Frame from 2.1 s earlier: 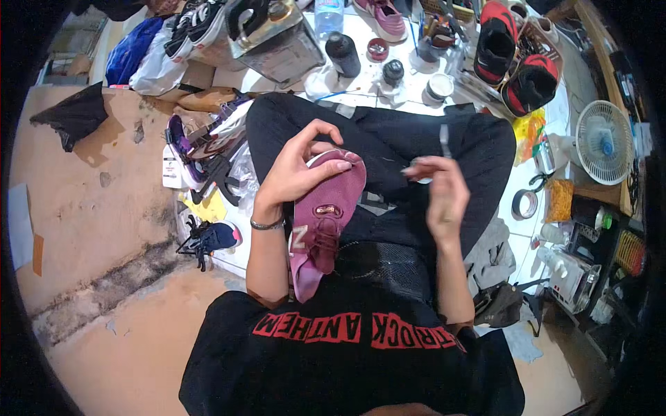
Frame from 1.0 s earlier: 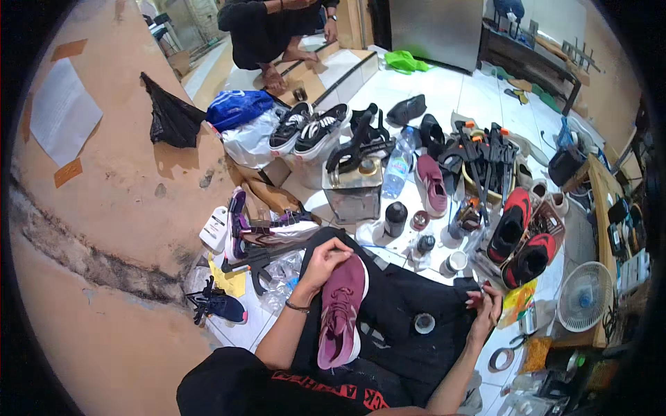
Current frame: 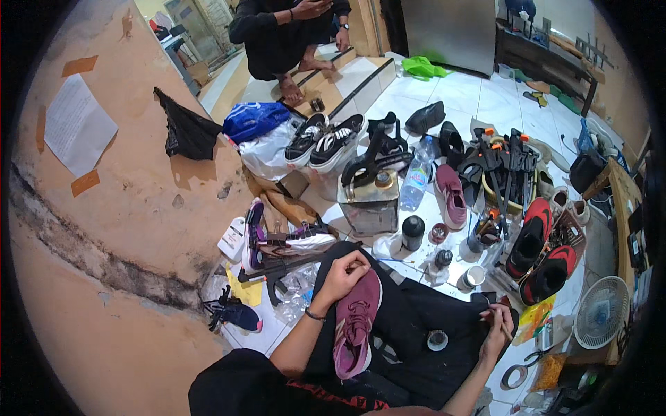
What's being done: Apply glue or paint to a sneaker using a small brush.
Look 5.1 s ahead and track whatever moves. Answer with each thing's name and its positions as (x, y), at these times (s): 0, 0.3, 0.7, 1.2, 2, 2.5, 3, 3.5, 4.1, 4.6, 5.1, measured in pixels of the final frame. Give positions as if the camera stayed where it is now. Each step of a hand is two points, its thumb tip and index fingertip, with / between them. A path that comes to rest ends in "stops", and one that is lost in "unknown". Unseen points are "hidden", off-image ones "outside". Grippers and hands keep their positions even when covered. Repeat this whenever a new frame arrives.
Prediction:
small brush: (499, 320) (494, 318) (489, 310) (488, 319) stops
right hand: (500, 307)/(491, 308) (498, 308)/(488, 311) (495, 307)/(489, 307) (484, 311)/(488, 306) stops

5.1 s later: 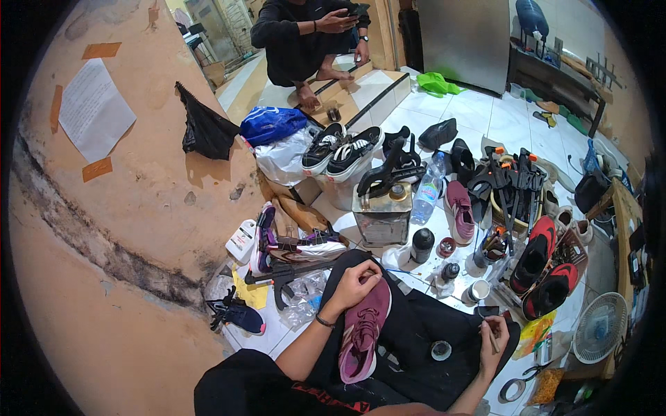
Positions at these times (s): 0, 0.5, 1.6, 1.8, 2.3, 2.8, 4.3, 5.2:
small brush: (490, 332) (493, 329) (500, 326) (503, 324) (505, 318) stops
right hand: (485, 323)/(487, 321) (492, 316)/(490, 315) (491, 318)/(500, 320) (501, 314)/(505, 318) (504, 310)/(510, 308) (512, 311)/(513, 313) (501, 312)/(507, 316) (508, 311)/(507, 315)

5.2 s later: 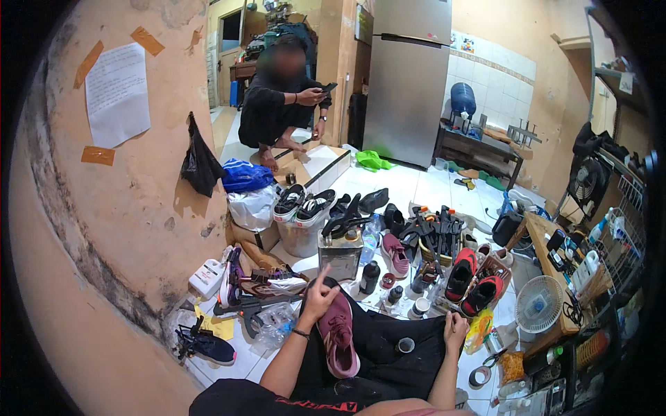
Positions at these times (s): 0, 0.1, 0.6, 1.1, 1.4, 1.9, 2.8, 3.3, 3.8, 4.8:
small brush: (453, 322) (454, 322) (455, 323) (456, 325) (457, 325) (456, 325) (450, 336) (456, 315) (459, 317) (467, 324)
left hand: (340, 288)/(329, 264) (342, 294)/(337, 276) (339, 295)/(338, 291) (336, 294)/(331, 280) (298, 241)/(292, 250) (325, 156)/(316, 144) (329, 182)/(329, 186) (341, 197)/(339, 214) (336, 199)/(331, 207) (327, 207)/(322, 215)
right hand: (450, 314)/(450, 320) (452, 313)/(451, 320) (456, 313)/(449, 323) (456, 312)/(450, 322) (457, 312)/(450, 323) (455, 313)/(449, 325) (448, 323)/(446, 330) (466, 311)/(456, 316) (497, 334)/(484, 330) (498, 327)/(488, 331)

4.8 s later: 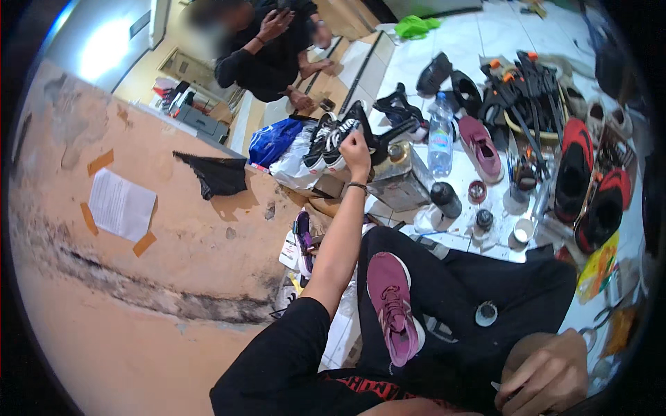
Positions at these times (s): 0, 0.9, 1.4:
small brush: (502, 389) (502, 384) (486, 387)

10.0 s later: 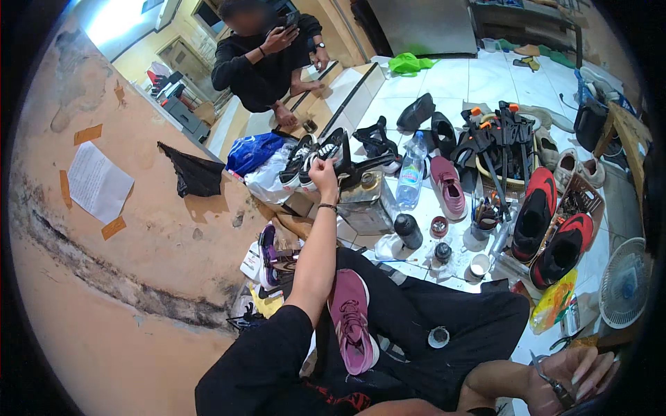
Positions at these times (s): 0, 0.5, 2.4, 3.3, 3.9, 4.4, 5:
small brush: (521, 400) (508, 391) (527, 395) outside (558, 387) (552, 286) (441, 229)
left hand: (329, 158)/(326, 170) (327, 160)/(326, 171) (334, 162)/(334, 174) (306, 133)/(294, 146) (302, 159)/(294, 170) (303, 165)/(298, 176) (327, 164)/(321, 165)

